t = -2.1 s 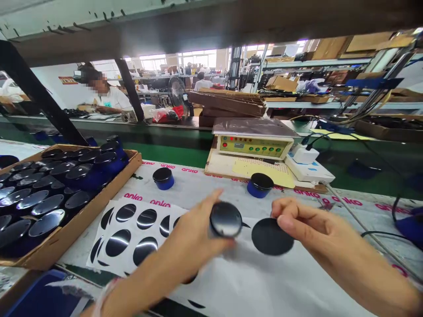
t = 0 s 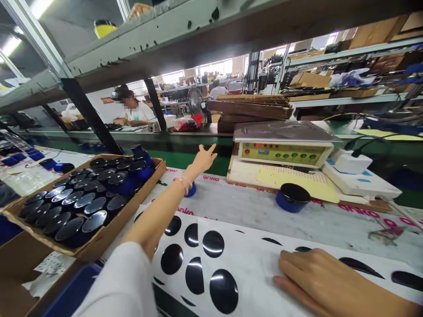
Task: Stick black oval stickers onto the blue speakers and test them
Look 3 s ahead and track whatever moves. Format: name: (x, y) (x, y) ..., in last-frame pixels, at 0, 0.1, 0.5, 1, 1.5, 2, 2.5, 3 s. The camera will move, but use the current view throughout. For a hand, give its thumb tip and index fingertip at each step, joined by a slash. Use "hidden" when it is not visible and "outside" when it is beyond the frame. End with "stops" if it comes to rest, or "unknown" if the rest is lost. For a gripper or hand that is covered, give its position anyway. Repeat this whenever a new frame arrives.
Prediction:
blue speaker with black top: (217, 204) (212, 197) (196, 170) stops
blue speaker with black top: (190, 189) (190, 189) (182, 188) (208, 235) (243, 279) (247, 279) stops
black oval sticker: (223, 291) (223, 291) (223, 290) (228, 310) (265, 276) (252, 278) stops
left hand: (221, 159)/(218, 150) (216, 158)/(213, 153) (192, 199)/(188, 179) (212, 237)/(198, 213) (265, 313)/(234, 236) (266, 312)/(237, 238) (265, 311)/(238, 239) (263, 307)/(240, 239)
right hand: (277, 283)/(286, 291) (261, 271)/(269, 281) (225, 316)/(220, 278) (233, 310)/(238, 311) (264, 252)/(273, 268) (255, 253)/(269, 275) stops

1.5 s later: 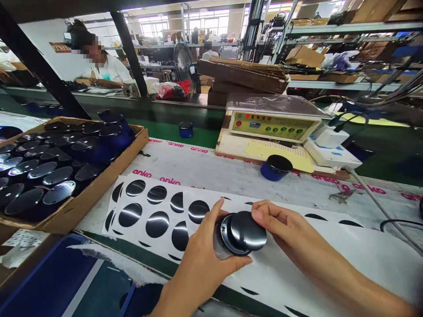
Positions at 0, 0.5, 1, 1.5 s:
black oval sticker: (249, 231) (235, 231) stops
right hand: (251, 211)/(256, 224) (243, 213)/(252, 230) stops

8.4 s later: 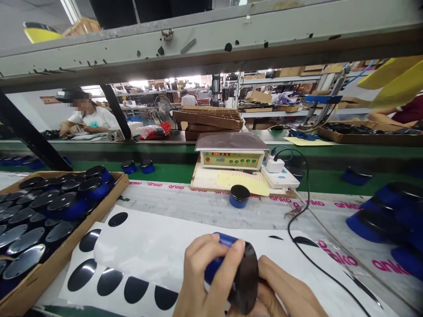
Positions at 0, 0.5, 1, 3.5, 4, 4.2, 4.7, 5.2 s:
blue speaker with black top: (233, 271) (216, 223) (206, 195) (222, 197) stops
blue speaker with black top: hidden hidden hidden (245, 281) (252, 274) (255, 270) (203, 193) (205, 194)
blue speaker with black top: hidden hidden hidden hidden hidden hidden (379, 220) (295, 249)
black charging cable: hidden hidden (296, 224) (334, 255) (325, 256) (321, 256) (336, 276) outside

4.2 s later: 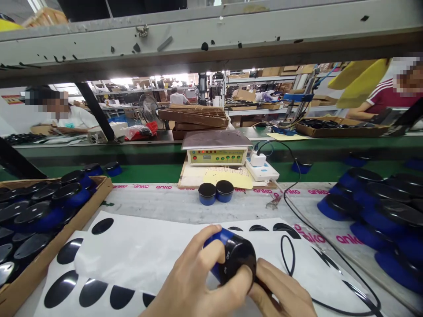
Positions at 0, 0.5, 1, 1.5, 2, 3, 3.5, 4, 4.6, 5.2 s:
blue speaker with black top: (231, 257) (190, 192) stops
blue speaker with black top: hidden (338, 202) (267, 234) (233, 252) (227, 251) (237, 260) (223, 263) (208, 272) (220, 274) (217, 254)
black charging cable: (290, 238) (306, 254) (328, 288) (307, 224) (315, 235) (292, 232) (288, 233) (283, 234) (300, 229) (291, 230)
left hand: (233, 278)/(253, 266) (196, 191)/(188, 178) (220, 219)/(254, 231) (231, 255)/(237, 231) (235, 263)/(227, 221) (248, 278)/(273, 282) (244, 294)/(230, 230) (188, 230)/(205, 221) (202, 230)/(216, 223) (199, 222)/(225, 232)
right hand: (246, 275)/(244, 290) (329, 197)/(339, 201) (274, 248)/(279, 216) (255, 260)/(265, 256) (266, 255)/(274, 281) (257, 268)/(243, 265) (247, 274)/(243, 285) (235, 278)/(242, 268) (234, 249)/(226, 244) (235, 277)/(226, 271)

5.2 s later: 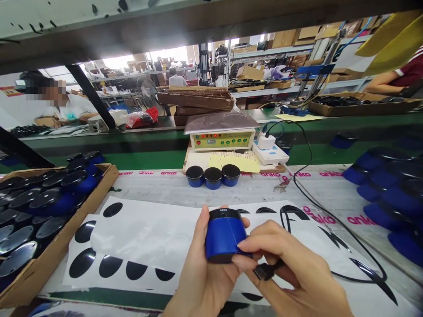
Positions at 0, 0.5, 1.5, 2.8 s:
blue speaker with black top: (226, 235) (223, 231) (223, 236) (226, 248)
left hand: (206, 205)/(234, 214) (210, 205)/(238, 216) (201, 213)/(206, 207) (234, 245)/(214, 214)
right hand: (246, 257)/(238, 252) (248, 240)/(240, 227) (266, 251)/(249, 243) (265, 230)/(261, 223)

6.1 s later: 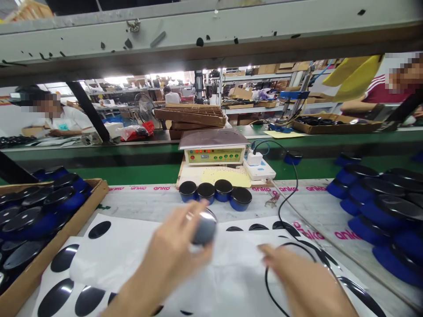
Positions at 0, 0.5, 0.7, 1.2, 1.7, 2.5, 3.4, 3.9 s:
blue speaker with black top: (202, 228) (207, 210) stops
blue speaker with black top: (293, 158) (293, 155) (288, 164) (239, 243) (193, 267) (211, 266) (229, 272) (232, 214)
black charging cable: hidden (312, 201) (309, 205) (286, 237) (272, 218) (279, 234) (286, 230) (289, 246)
left hand: (204, 233)/(207, 201) (200, 224)/(206, 204) unknown

